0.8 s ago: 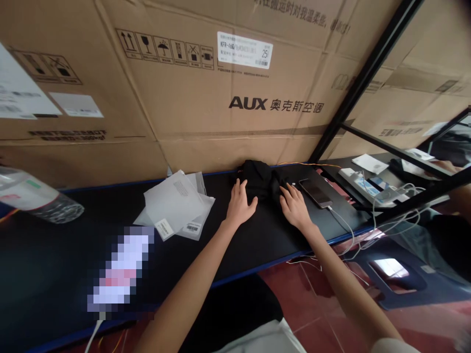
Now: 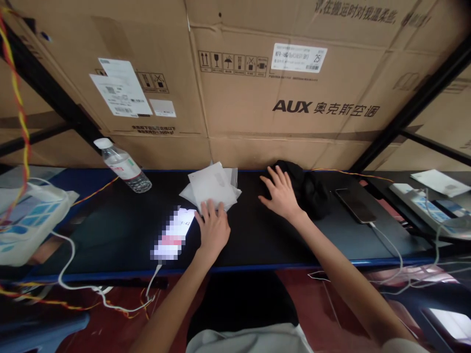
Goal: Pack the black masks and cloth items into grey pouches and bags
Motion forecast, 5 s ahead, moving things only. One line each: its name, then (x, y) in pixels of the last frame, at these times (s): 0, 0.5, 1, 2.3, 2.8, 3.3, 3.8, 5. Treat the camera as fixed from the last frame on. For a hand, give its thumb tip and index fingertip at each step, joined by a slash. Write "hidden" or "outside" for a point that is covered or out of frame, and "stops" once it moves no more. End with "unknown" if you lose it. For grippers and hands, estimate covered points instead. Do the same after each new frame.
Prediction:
black cloth garment: (290, 176) (285, 178) (287, 178) (257, 230) (267, 226) (254, 233) (255, 232) (263, 228)
black cloth garment: hidden hidden hidden (283, 185) (283, 185) (283, 185) (283, 185) (300, 175)
black cloth garment with white print: (315, 196) (315, 196) (315, 196) (315, 196) (315, 196) (315, 196) (315, 196) (346, 190)
stack of translucent grey pouches: (212, 189) (202, 185) stops
left hand: (224, 218)/(222, 204) (256, 211)/(256, 199) (246, 203)/(246, 195) unknown
right hand: (264, 195)/(264, 176) (291, 186)/(291, 177) (292, 179)/(291, 179) (285, 227)/(286, 222) (279, 244)/(278, 231) (281, 232)/(273, 224) (280, 206)/(269, 191) (307, 178)/(305, 164)

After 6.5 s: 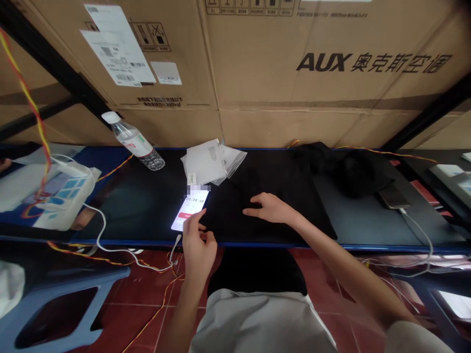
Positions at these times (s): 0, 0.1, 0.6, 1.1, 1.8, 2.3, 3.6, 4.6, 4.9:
left hand: (210, 231)/(208, 210) (211, 229)/(210, 212) (237, 225)/(233, 240) (238, 231)/(231, 241) (244, 230)/(237, 227) (230, 225)/(228, 232) (234, 224)/(234, 201) (243, 205)/(240, 191) (251, 213)/(236, 183)
right hand: (243, 211)/(250, 211) (245, 202)/(249, 205) (245, 199)/(246, 195) (240, 202)/(241, 191) (247, 214)/(242, 211) (243, 209)/(240, 198) (247, 210)/(241, 195) (264, 203)/(257, 186) (273, 230)/(270, 201)

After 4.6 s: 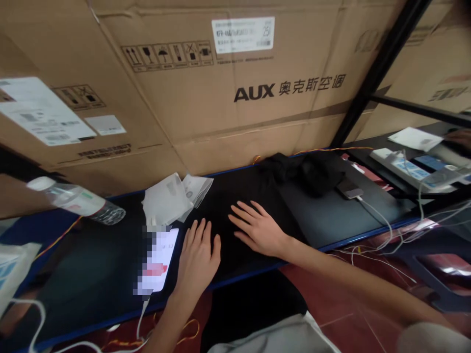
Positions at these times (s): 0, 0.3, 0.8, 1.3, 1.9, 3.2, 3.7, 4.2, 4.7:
black cloth garment: (278, 169) (278, 169) (278, 169) (282, 166) (256, 179) (257, 210) (245, 211) (239, 205) (252, 217)
left hand: (218, 240)/(213, 223) (230, 244)/(208, 215) (217, 224)/(205, 210) (218, 227)/(202, 211) (243, 202)/(227, 182) (219, 213)/(216, 199) (208, 220)/(198, 186) (216, 191)/(231, 199) (218, 208)/(217, 204)
right hand: (237, 232)/(227, 215) (252, 258)/(244, 226) (233, 216)/(229, 200) (286, 175)/(276, 158) (260, 145)/(258, 149) (288, 200)/(286, 191) (263, 185)/(262, 179) (268, 184)/(268, 152) (291, 211)/(284, 186)

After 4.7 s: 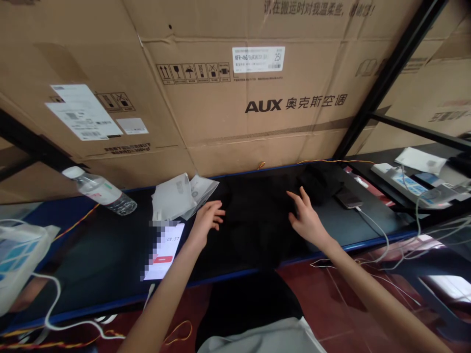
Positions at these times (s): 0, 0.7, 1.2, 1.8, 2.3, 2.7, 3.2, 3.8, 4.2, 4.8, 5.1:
black cloth garment: (254, 218) (238, 219) (241, 222) (241, 230) (241, 224) (237, 223) (244, 221) (244, 223) (237, 222) (249, 221) (249, 221)
left hand: (224, 206)/(222, 203) (196, 217)/(203, 212) (205, 238)/(200, 228) (195, 232)/(190, 224) (195, 221)/(188, 211) (184, 215)/(185, 204) (243, 212)/(234, 197) (226, 205)/(229, 200) (207, 251)/(205, 256) (249, 218)/(238, 197) (246, 222)/(236, 201)
right hand: (291, 215)/(286, 191) (268, 257)/(256, 247) (249, 190)/(259, 185) (279, 212)/(272, 199) (275, 203)/(274, 187) (259, 197)/(257, 193) (256, 210)/(256, 192) (286, 249)/(280, 241) (292, 251)/(293, 254) (258, 199)/(257, 186) (296, 183)/(302, 169)

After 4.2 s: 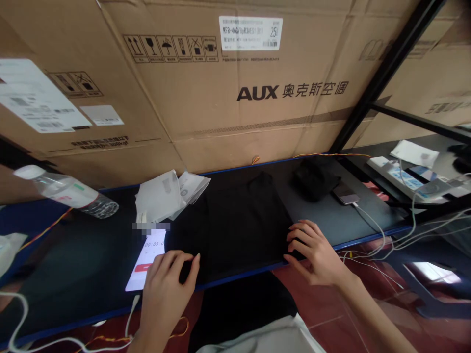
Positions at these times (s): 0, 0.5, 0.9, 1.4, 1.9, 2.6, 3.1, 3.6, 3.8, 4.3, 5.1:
black cloth garment: (230, 224) (243, 223) (243, 223) (243, 223) (243, 223) hidden hidden hidden hidden hidden hidden
black cloth garment with white print: (315, 179) (315, 179) (324, 178) (281, 170) (234, 207) (222, 212) (232, 217) (241, 220) (231, 219) (224, 207) (236, 196)
left hand: (197, 258)/(194, 263) (243, 218)/(231, 195) (240, 222)/(229, 200) (244, 221)/(241, 202) (222, 206)/(220, 203) (198, 196)/(195, 181) (203, 192)/(200, 184) (219, 246)/(213, 228) (187, 235)/(179, 223) (181, 219)/(178, 185) (194, 194)/(205, 183)
right hand: (289, 253)/(291, 257) (253, 197)/(252, 182) (292, 179)/(298, 164) (292, 162)/(286, 167) (262, 205)/(261, 194) (271, 147)/(268, 160) (259, 165)/(261, 172) (271, 203)/(267, 187) (288, 224)/(275, 197) (274, 198)/(263, 192) (262, 179)/(277, 185)

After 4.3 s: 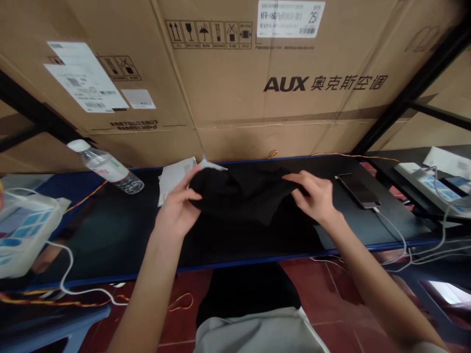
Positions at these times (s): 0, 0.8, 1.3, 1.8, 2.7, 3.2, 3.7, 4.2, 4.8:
black cloth garment with white print: (243, 194) (255, 184) (251, 225) (255, 223) (248, 209) (241, 212) (243, 218) (254, 214) (254, 214)
left hand: (204, 200)/(202, 169) (217, 178)/(226, 170) (212, 248)/(215, 222) (207, 215)/(209, 211) (206, 187)/(204, 189) (190, 193)/(196, 199) (181, 204)/(181, 185) (226, 236)/(200, 211) (232, 230)/(215, 209)
right hand: (293, 190)/(282, 184) (285, 169)/(298, 178) (287, 287)/(297, 270) (292, 208)/(302, 203) (283, 171)/(285, 162) (274, 241)/(272, 229) (286, 257)/(278, 242) (266, 242)/(260, 215) (282, 237)/(279, 208)

